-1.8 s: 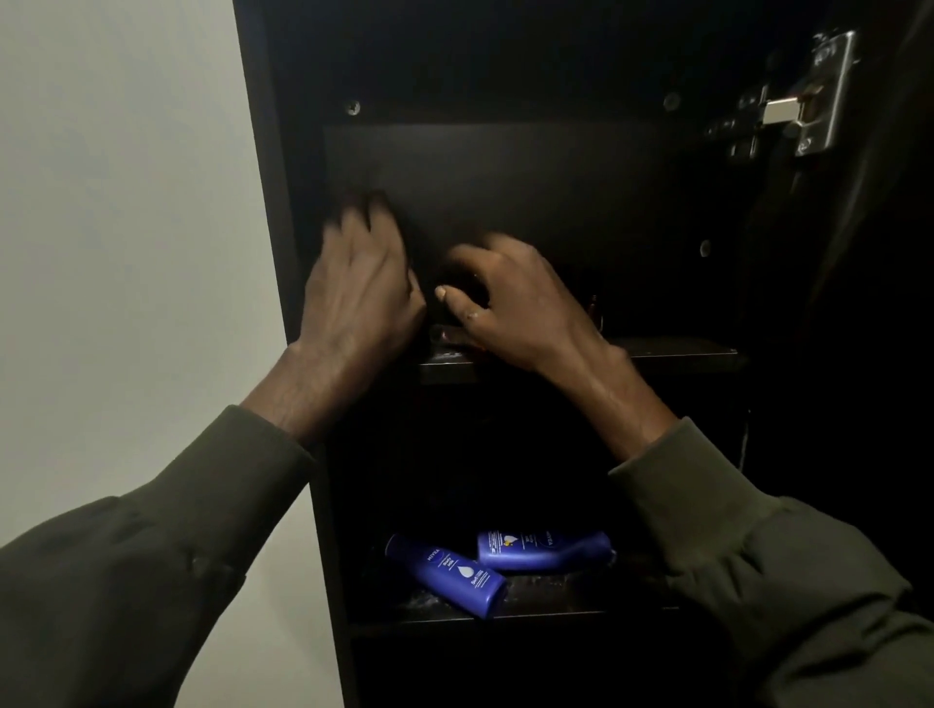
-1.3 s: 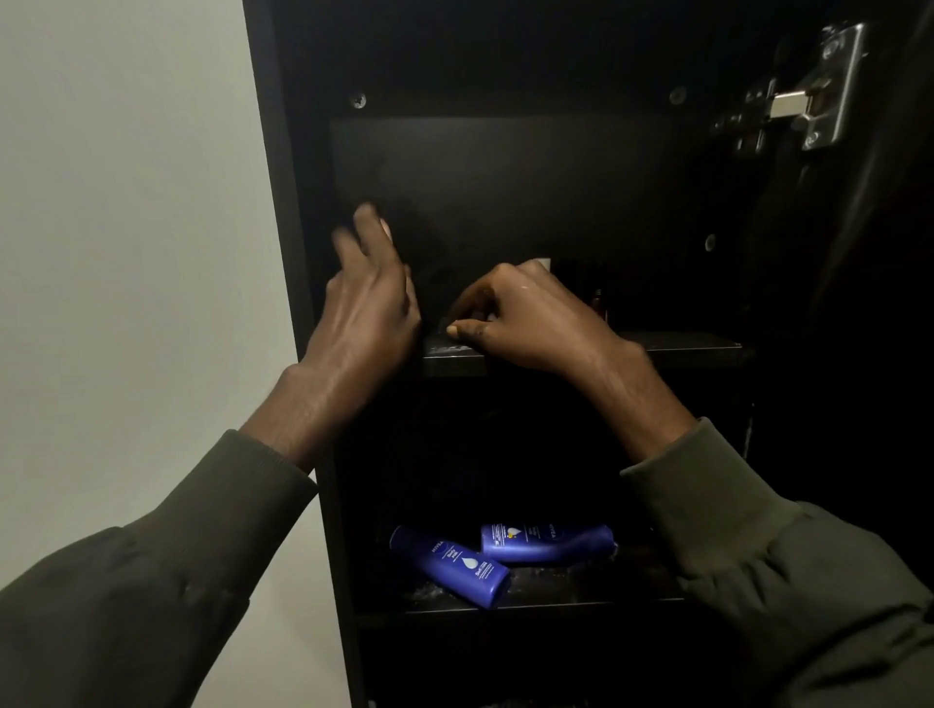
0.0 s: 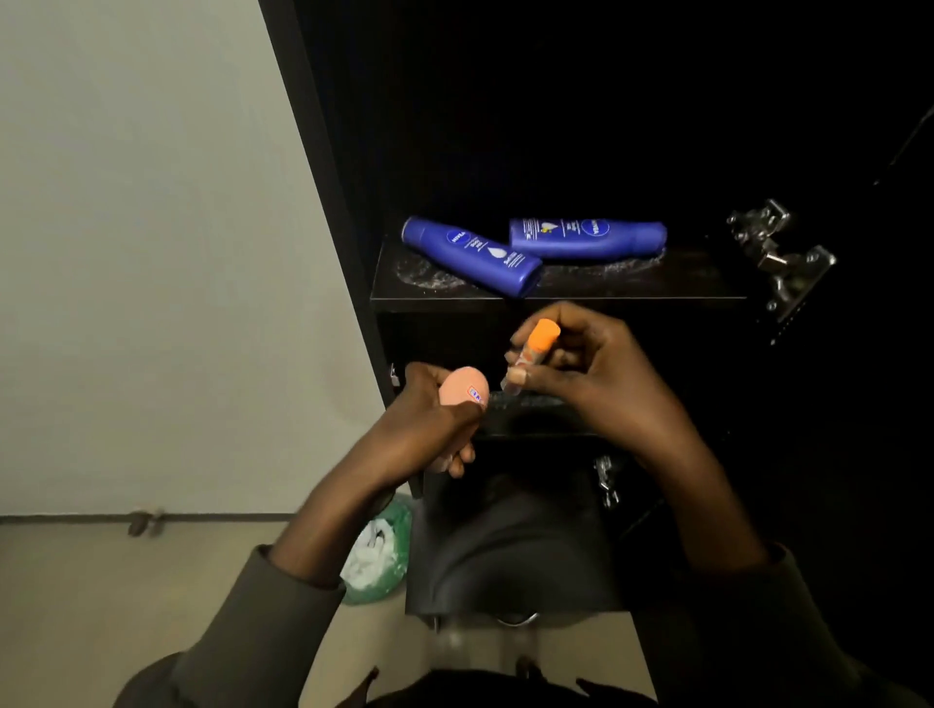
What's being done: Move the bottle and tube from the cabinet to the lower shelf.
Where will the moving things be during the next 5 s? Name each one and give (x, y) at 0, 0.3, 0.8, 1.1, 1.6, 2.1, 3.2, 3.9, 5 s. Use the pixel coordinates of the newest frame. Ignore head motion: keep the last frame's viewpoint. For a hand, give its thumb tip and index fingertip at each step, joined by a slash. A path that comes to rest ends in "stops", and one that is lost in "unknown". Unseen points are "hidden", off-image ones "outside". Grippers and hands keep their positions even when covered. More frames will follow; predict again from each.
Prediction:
small clear tube with orange cap: (530, 356) (524, 441) (511, 503) (508, 511) (501, 516) (498, 521) (492, 523) hidden hidden
peach-pink bottle: (463, 391) (459, 468) (456, 513) (438, 532) (437, 539) (438, 535) (445, 520) (452, 503) (451, 514)
left hand: (476, 403)/(460, 387) (469, 484)/(461, 462) (463, 523)/(453, 509) (439, 537)/(427, 529) (438, 541)/(425, 540) (441, 541)/(423, 530) (447, 524)/(443, 515) (432, 501)/(430, 499) (445, 521)/(454, 516)
right hand: (512, 380)/(519, 347) (512, 463)/(515, 440) (505, 515)/(499, 504) (506, 516)/(503, 510) (496, 520)/(498, 518) (496, 522)/(496, 521) (495, 524)/(502, 507) (486, 507)/(483, 482) (452, 519)/(466, 519)

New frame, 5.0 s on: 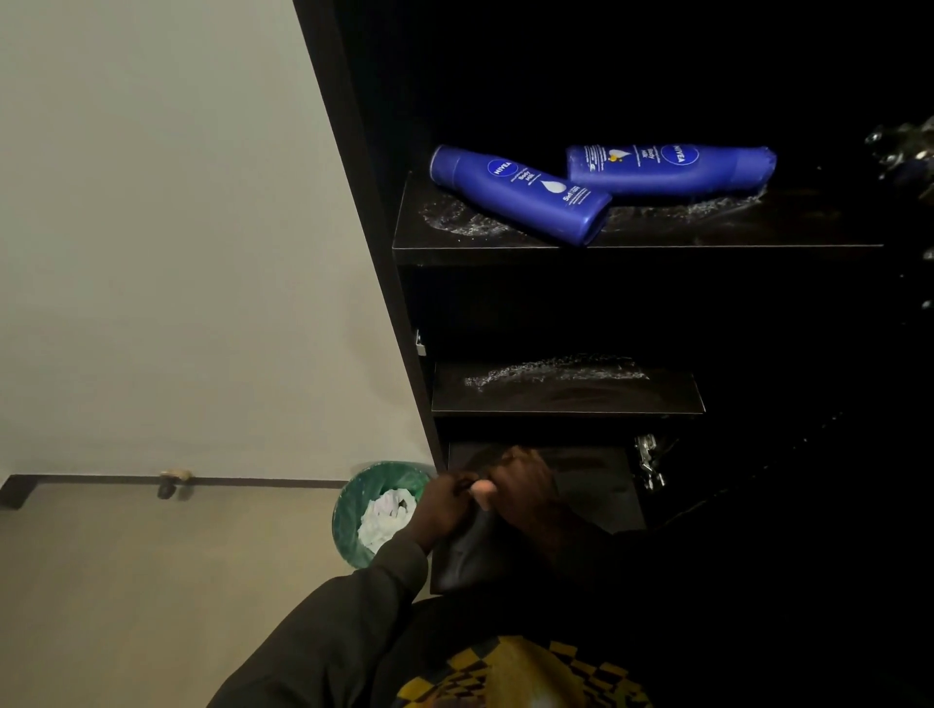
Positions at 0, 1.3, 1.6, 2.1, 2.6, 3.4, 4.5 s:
blue Nivea lotion bottle: (521, 194) (521, 194) (539, 197) (539, 200) (580, 116) (502, 276) (494, 379)
blue Nivea lotion bottle: (670, 169) (670, 169) (648, 170) (646, 171) (725, 49) (580, 231) (572, 366)
left hand: (475, 496)/(484, 490) (532, 311)/(536, 283) (570, 217)/(532, 94) (514, 220)/(551, 144) (559, 126)/(581, 92) (550, 306)/(541, 273) (502, 373)/(491, 325)
right hand: (481, 495)/(496, 494) (624, 332)/(619, 308) (713, 132)/(732, 77) (686, 207)/(700, 141) (803, 91)/(774, 104) (673, 274)/(648, 275) (568, 408)/(567, 373)

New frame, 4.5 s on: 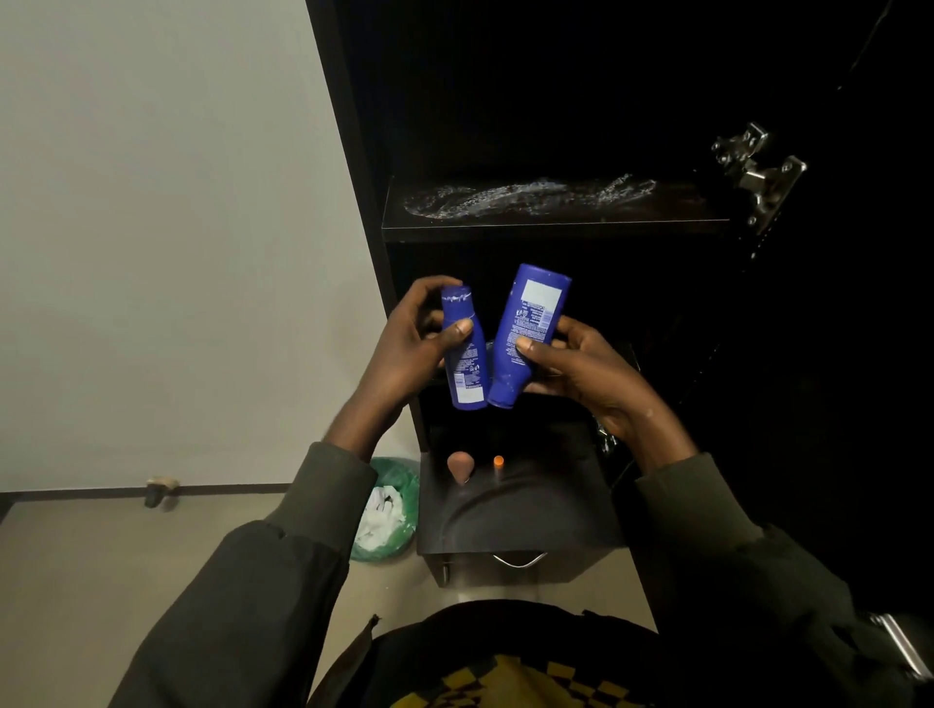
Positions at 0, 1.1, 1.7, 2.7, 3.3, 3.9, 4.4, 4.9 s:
blue Nivea lotion bottle: (464, 347) (463, 427) (459, 471) stops
blue Nivea lotion bottle: (527, 333) (522, 410) (514, 454) (508, 483) (494, 477) (484, 465) stops
left hand: (465, 320)/(457, 286) (469, 421)/(462, 394) (466, 479)/(460, 454) (470, 491)/(471, 458) (474, 484)/(471, 473) (473, 481)/(466, 470) (476, 482)/(467, 472) (481, 484)/(471, 467)
right hand: (517, 346)/(517, 326) (513, 414)/(518, 402) (505, 473)/(515, 441) (504, 495)/(517, 489) (495, 485)/(504, 468) (493, 477)/(497, 480) (497, 486)/(497, 480) (493, 472)/(487, 459)

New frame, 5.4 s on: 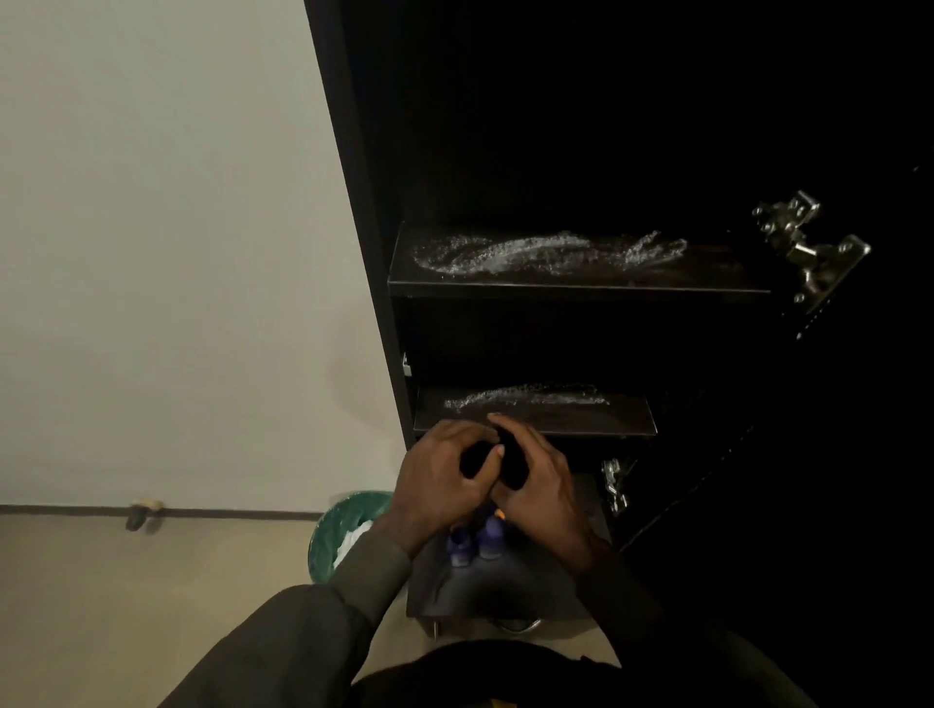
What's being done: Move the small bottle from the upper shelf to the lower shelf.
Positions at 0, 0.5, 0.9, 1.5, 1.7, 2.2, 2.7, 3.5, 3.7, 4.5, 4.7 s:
nail polish bottle with pale cap: hidden outside outside outside outside outside outside (485, 358) (482, 410) (463, 543) (458, 559)
pair of black-capped nail polish bottles, blue and red: hidden outside outside outside outside outside outside (518, 389) (512, 428) (503, 548) (497, 558)
left hand: (498, 449)/(500, 435) (527, 171)/(539, 181) unknown
right hand: (487, 466)/(496, 415) (609, 230)/(635, 159) unknown

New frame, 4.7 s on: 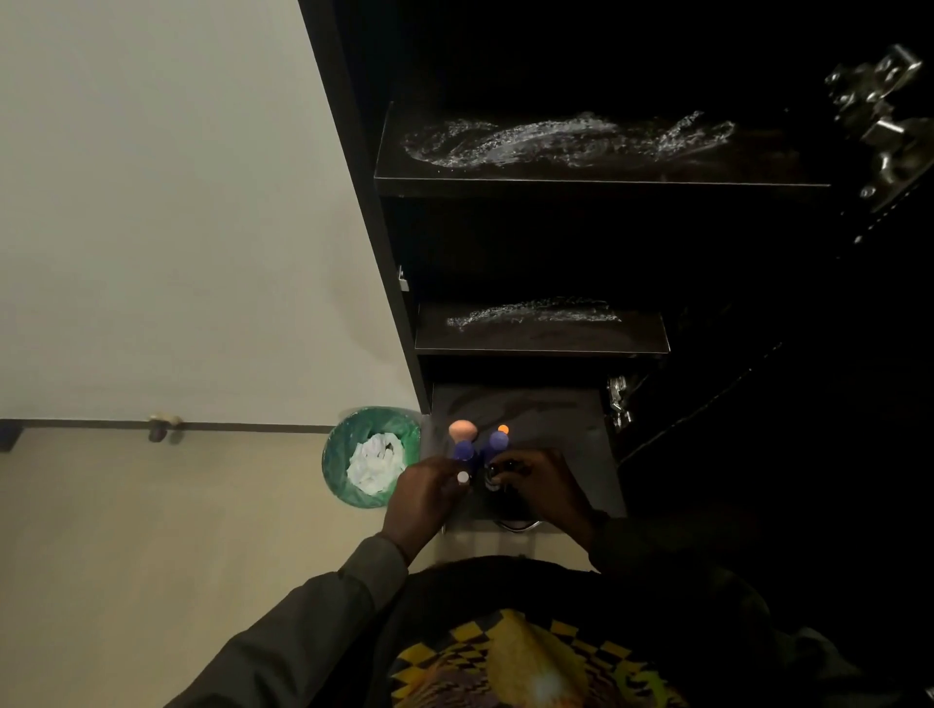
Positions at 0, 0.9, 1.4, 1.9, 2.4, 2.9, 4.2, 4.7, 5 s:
left hand: (466, 484)/(466, 469) (469, 490)/(462, 500) (469, 486)/(459, 499) (472, 486)/(463, 497) (469, 485)/(466, 490) (465, 488)/(469, 485) (435, 485)/(429, 501) (441, 433)/(451, 445) (454, 429)/(461, 432)
right hand: (498, 474)/(486, 472) (504, 504)/(487, 452) (491, 484)/(483, 476) (486, 489)/(482, 482) (491, 485)/(483, 474) (498, 487)/(486, 475) (533, 492)/(527, 472) (536, 467)/(545, 439) (541, 454)/(544, 423)

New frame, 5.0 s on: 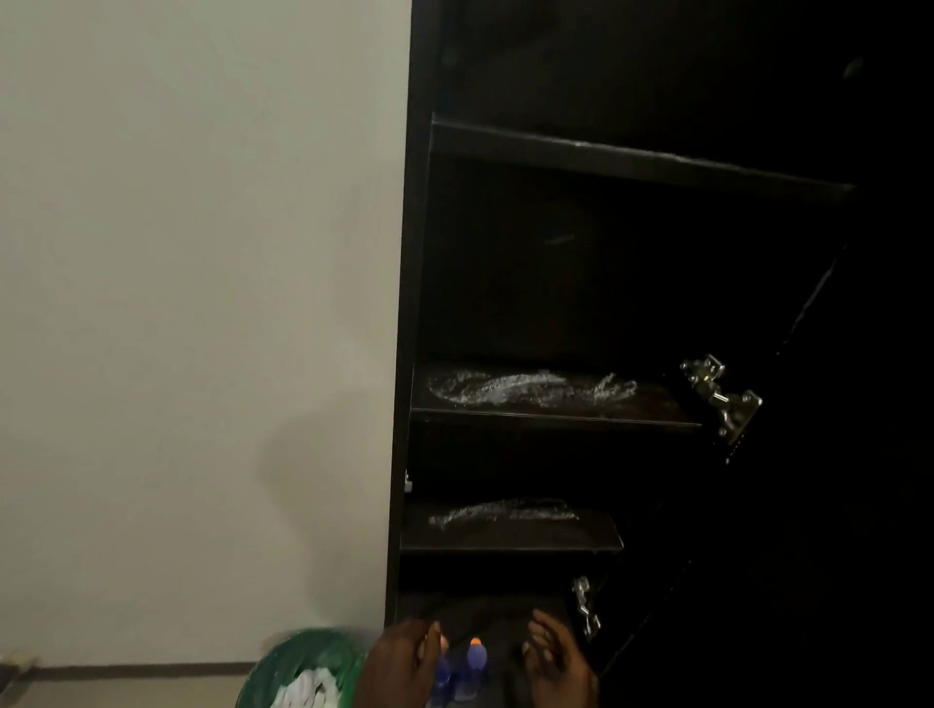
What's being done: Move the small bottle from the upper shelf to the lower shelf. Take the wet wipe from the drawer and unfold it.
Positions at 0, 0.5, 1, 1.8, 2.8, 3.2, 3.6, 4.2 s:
left hand: (438, 627)/(444, 631) (478, 629)/(469, 649) outside outside outside outside outside outside
right hand: (523, 658)/(524, 618) (573, 679)/(562, 640) outside outside outside outside outside outside

